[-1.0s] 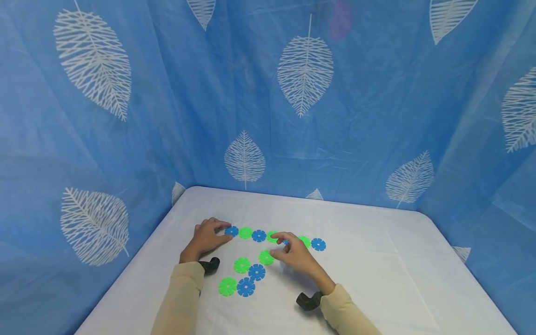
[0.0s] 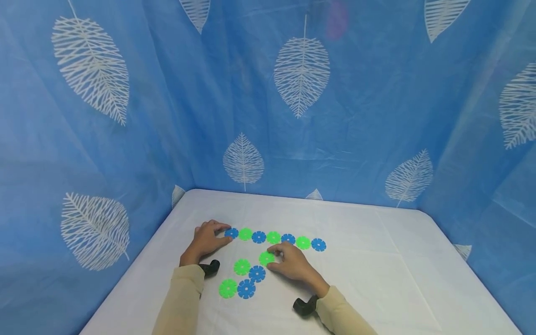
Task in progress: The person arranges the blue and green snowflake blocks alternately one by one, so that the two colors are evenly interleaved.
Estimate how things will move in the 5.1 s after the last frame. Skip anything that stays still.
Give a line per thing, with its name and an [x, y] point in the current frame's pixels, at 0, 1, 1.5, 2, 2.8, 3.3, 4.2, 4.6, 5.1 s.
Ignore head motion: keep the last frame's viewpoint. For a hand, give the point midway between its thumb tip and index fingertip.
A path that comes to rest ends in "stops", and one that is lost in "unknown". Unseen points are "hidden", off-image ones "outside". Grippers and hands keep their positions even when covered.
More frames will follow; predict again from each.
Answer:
green snowflake block: [266, 260] [267, 259] [267, 261] [262, 264] [270, 250] [298, 236] [337, 234] [335, 241] [334, 248]
right hand: [269, 260] [269, 260] [268, 263] [266, 264] [275, 249] [302, 237] [342, 233] [341, 242] [340, 248]

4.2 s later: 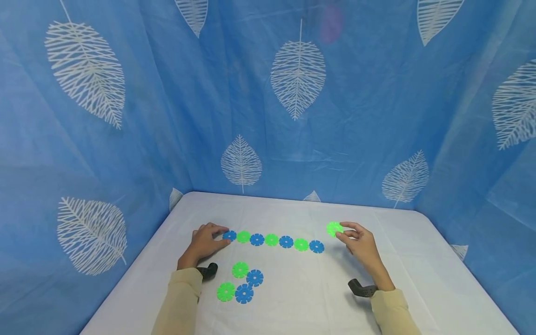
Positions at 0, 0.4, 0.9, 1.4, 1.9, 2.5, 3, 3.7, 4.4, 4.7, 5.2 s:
green snowflake block: [335, 230] [333, 238] [333, 245] stops
right hand: [339, 229] [339, 238] [337, 244] [337, 246] [336, 247] [337, 247] [337, 246] [333, 242] [314, 227] [300, 223] [274, 231]

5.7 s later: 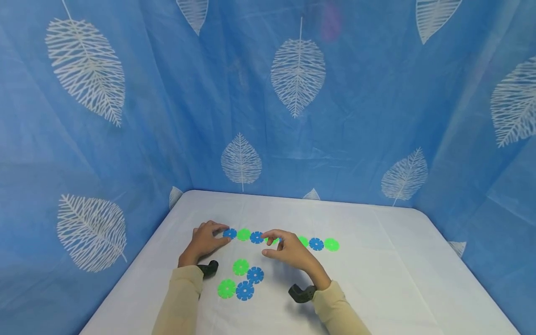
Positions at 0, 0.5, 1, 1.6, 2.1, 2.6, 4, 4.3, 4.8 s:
blue snowflake block: [255, 275] [255, 275] [255, 275] [255, 275] [255, 274] [255, 274] [255, 268] [255, 261] [269, 245]
right hand: [263, 247] [258, 264] [256, 271] [256, 275] [255, 277] [256, 277] [257, 270] [256, 264] [270, 247]

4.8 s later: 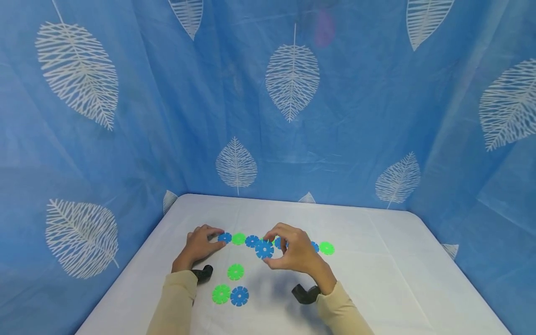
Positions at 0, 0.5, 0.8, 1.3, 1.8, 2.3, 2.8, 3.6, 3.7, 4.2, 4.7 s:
blue snowflake block: [265, 249] [299, 231] [315, 229] [339, 229] [342, 235] [344, 243] [342, 247] stops
right hand: [266, 252] [301, 235] [317, 233] [341, 232] [344, 238] [346, 244] [345, 249] [344, 252] [345, 252] [343, 246] [338, 230]

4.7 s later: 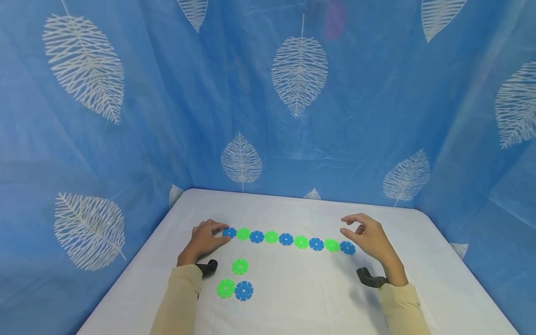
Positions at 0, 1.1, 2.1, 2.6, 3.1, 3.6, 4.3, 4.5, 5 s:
right hand: [344, 227] [268, 229] [246, 253] [241, 263] [240, 267] stops

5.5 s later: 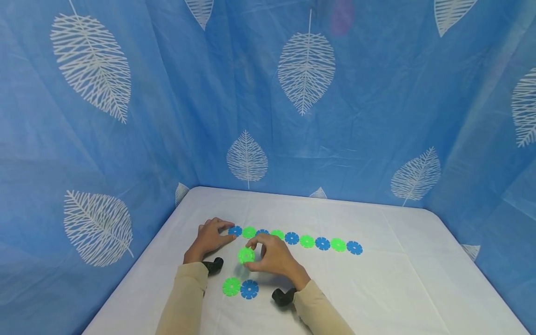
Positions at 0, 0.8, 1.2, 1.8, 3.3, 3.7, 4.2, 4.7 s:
green snowflake block: [246, 256] [264, 240] [284, 235] [318, 229] [377, 235] [376, 245] [373, 249] [373, 250]
right hand: [247, 260] [265, 243] [286, 239] [322, 232] [380, 236] [377, 245] [376, 251] [374, 252]

